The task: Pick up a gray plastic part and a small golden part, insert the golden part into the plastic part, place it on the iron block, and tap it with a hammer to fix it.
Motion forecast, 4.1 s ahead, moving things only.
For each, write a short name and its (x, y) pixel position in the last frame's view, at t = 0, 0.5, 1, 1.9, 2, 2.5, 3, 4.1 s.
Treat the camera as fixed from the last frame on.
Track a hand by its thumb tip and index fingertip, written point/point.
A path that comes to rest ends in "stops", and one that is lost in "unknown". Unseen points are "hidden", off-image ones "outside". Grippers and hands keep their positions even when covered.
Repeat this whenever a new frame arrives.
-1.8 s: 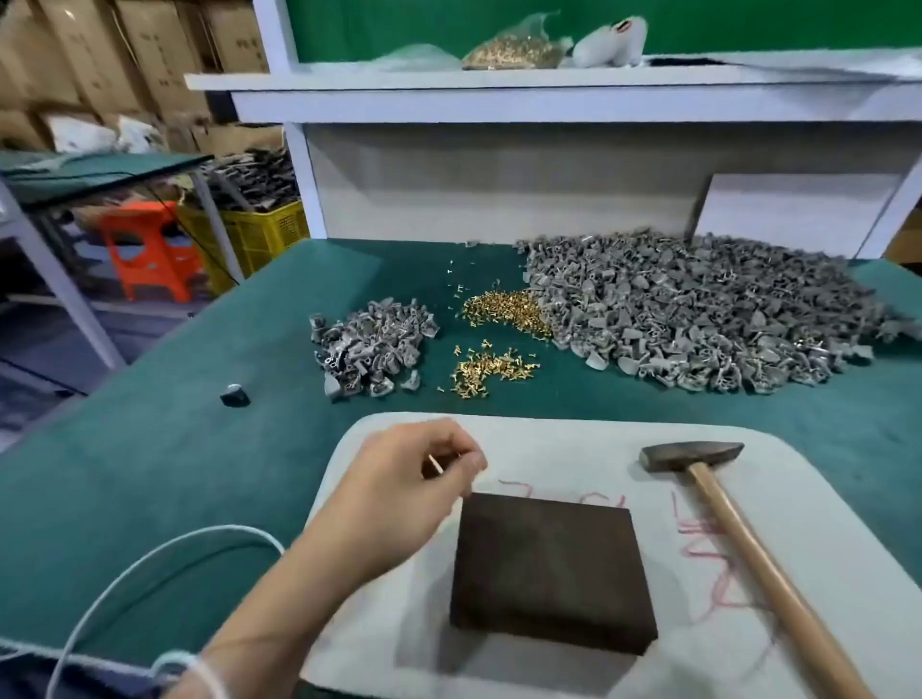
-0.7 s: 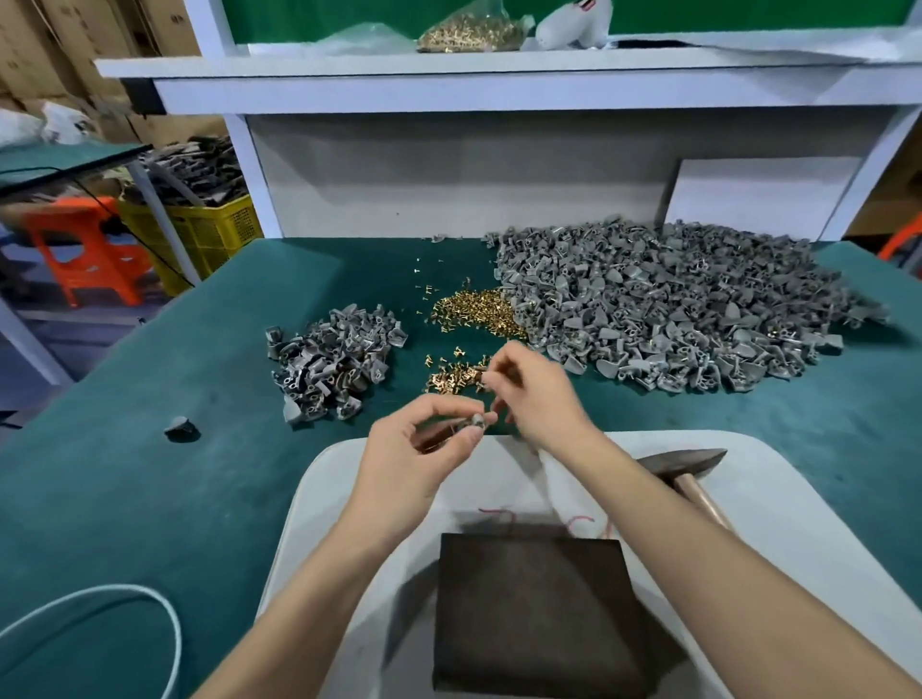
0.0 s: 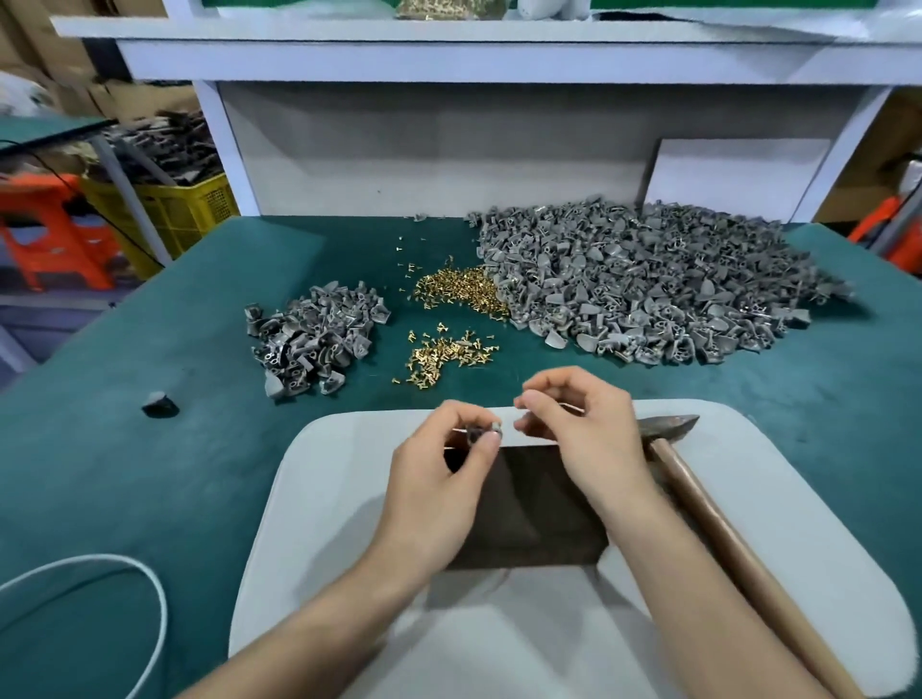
small gray plastic part: (484, 434) (480, 425) (488, 428) (493, 400) (499, 399) (499, 405) stops
dark iron block: (521, 506) (506, 485) stops
left hand: (496, 434)/(505, 433) (493, 420)/(494, 414) (494, 418)/(495, 422) (495, 422)/(498, 375) (497, 415)/(500, 379) (490, 423)/(505, 376) (492, 422)/(494, 390) (493, 426)/(498, 394)
right hand: (524, 397)/(525, 392) (501, 414)/(490, 405) (497, 417)/(490, 409) (498, 415)/(501, 411) stops

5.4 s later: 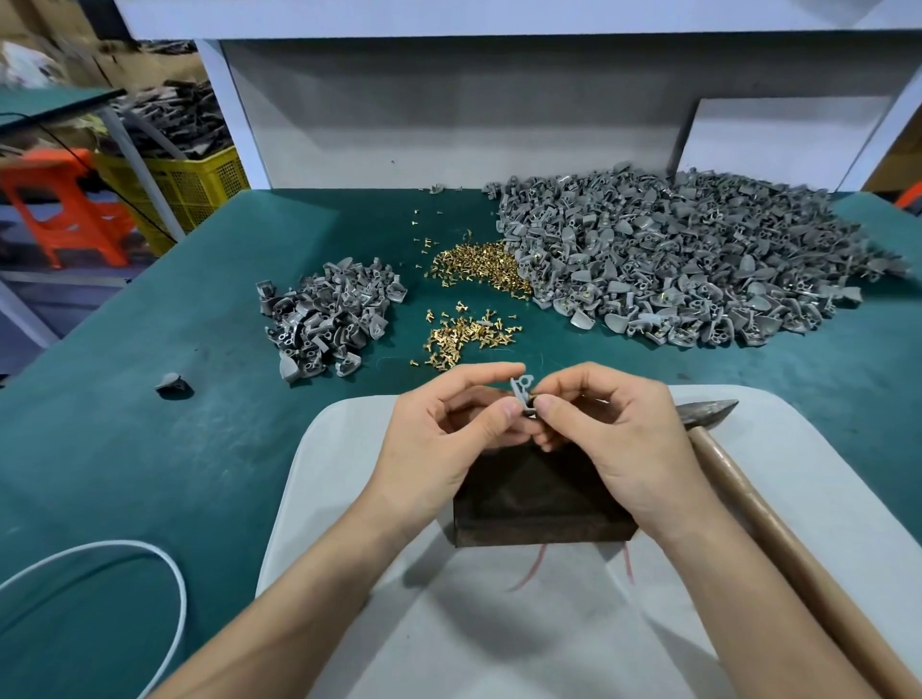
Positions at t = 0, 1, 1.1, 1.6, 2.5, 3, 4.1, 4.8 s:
small gray plastic part: (524, 393) (526, 401) (526, 401) (528, 403) (528, 404) (532, 425) (540, 463) (539, 461)
tiny golden pin: (532, 401) (536, 405) (536, 405) (537, 406) (537, 408) (537, 425) (541, 457) (539, 455)
wooden-handled hammer: (769, 529) (769, 529) (769, 529) (769, 529) (769, 529) (769, 529) (775, 591) (784, 589)
left hand: (516, 407)/(526, 371) (518, 417)/(523, 388) (519, 419)/(524, 389) (522, 423)/(526, 389) (521, 425)/(527, 391) (529, 433)/(515, 412) (523, 462)/(523, 458) (521, 458)/(520, 456)
right hand: (531, 399)/(532, 401) (530, 406)/(539, 412) (531, 407)/(542, 414) (535, 409)/(535, 403) (530, 406)/(536, 414) (708, 364)/(730, 388) (582, 428)/(615, 468) (561, 378)/(605, 432)

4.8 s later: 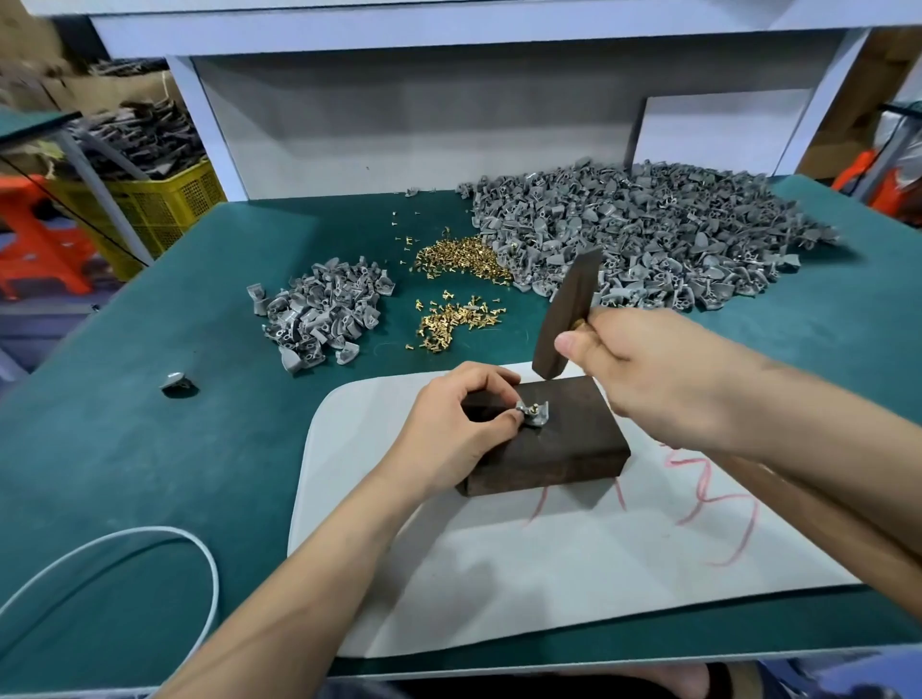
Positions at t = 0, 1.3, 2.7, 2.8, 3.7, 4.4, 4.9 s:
small gray plastic part: (534, 414) (531, 414) (514, 396) (513, 398) (502, 366) (496, 355) (495, 355)
wooden-handled hammer: (743, 467) (728, 483) (648, 508) (648, 508) (605, 486) (578, 457) (582, 460)
left hand: (518, 414)/(518, 409) (517, 416)/(518, 410) (514, 403)/(527, 405) (514, 406)/(522, 403) (492, 354)/(488, 353) (505, 374)/(486, 348) (506, 369)/(489, 346)
right hand: (550, 328)/(591, 368) (544, 349)/(579, 388) (523, 402)/(543, 411) (520, 398)/(543, 405) (502, 354)/(518, 358) (500, 357)/(508, 372) (504, 349)/(518, 366)

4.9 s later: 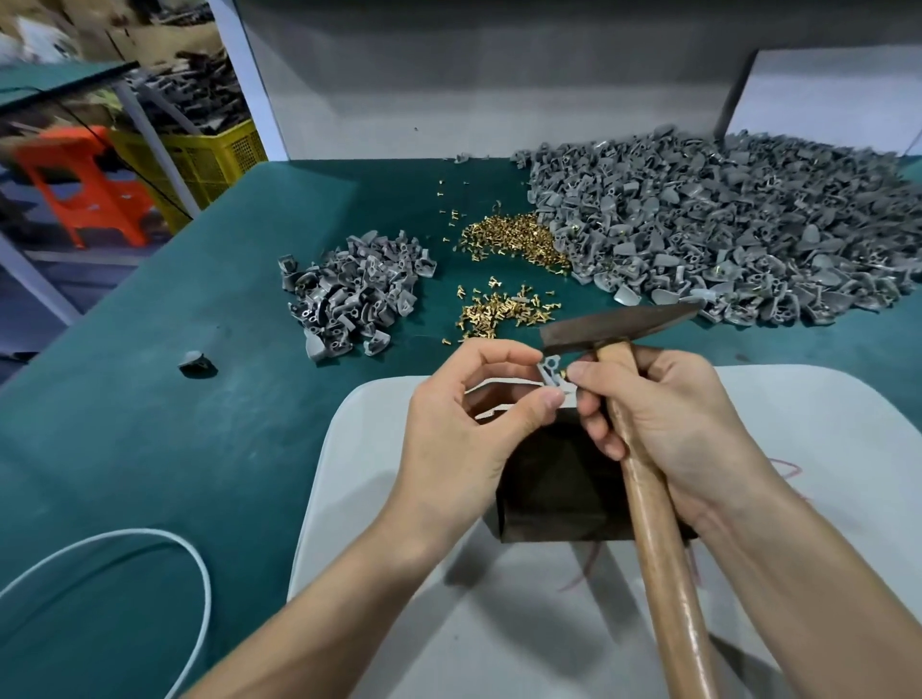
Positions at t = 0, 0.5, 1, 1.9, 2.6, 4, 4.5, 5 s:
left hand: (566, 396)/(545, 363) (564, 401)/(541, 381) (564, 407)/(543, 387) (559, 399)/(543, 374) (558, 408)/(544, 381) (565, 408)/(553, 375) stops

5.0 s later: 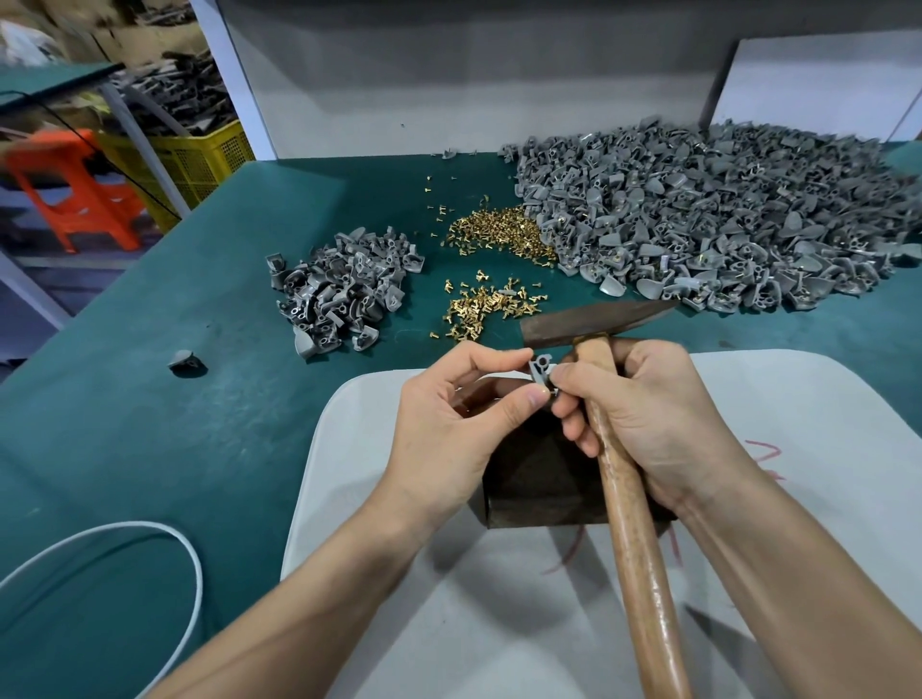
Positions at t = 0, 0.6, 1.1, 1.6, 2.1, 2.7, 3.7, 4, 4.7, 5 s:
small gray plastic part: (543, 373) (543, 367) (551, 405) (569, 422) (568, 426) (569, 426) (572, 426) (571, 422) (560, 419) (562, 420)
wooden-handled hammer: (628, 515) (641, 510) (773, 553) (835, 521) (817, 559) (795, 551) (817, 533) (811, 527) (744, 569) (743, 569)
left hand: (544, 397)/(532, 367) (546, 389)/(528, 358) (548, 402)/(551, 390) (548, 421)/(551, 416) (548, 424)/(553, 419) (550, 425)/(556, 418) (552, 422)/(560, 424) (553, 415)/(563, 420) (554, 425)/(553, 424) (548, 422)/(552, 422)
right hand: (547, 373)/(555, 392) (578, 327)/(566, 378) (624, 325)/(605, 373) (588, 340)/(629, 396) (594, 360)/(637, 432) (598, 365)/(641, 426) (607, 339)/(656, 410) (633, 323)/(649, 389) (573, 423)/(574, 431) (576, 426)/(586, 446)

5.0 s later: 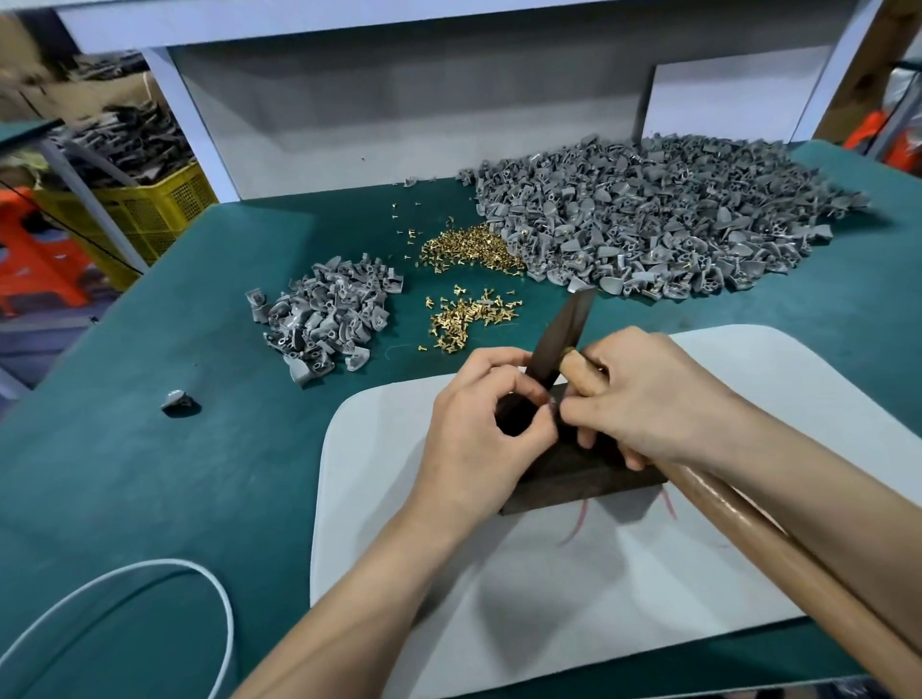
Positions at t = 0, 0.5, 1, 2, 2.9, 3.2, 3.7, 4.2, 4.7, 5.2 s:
small gray plastic part: (555, 405) (556, 412) (552, 412) (559, 411) (559, 413) (561, 415) (557, 402) (548, 387) (538, 385) (545, 395)
wooden-handled hammer: (728, 507) (736, 498) (731, 491) (784, 470) (778, 488) (769, 497) (775, 479) (724, 497) (666, 475) (752, 487)
left hand: (542, 409)/(546, 408) (556, 418)/(558, 416) (550, 419)/(553, 423) (542, 416)/(543, 410) (541, 412)/(545, 413) (542, 412)/(545, 415) (541, 406)/(542, 412) (534, 387)/(528, 383) (544, 388)/(547, 371) (543, 392)/(546, 378)
right hand: (568, 409)/(580, 424) (566, 412)/(574, 425) (568, 410)/(573, 423) (588, 360)/(632, 402) (580, 339)/(626, 395) (577, 349)/(624, 405) (593, 325)/(614, 380) (534, 363)/(549, 401) (535, 369)/(551, 412) (583, 360)/(601, 407)

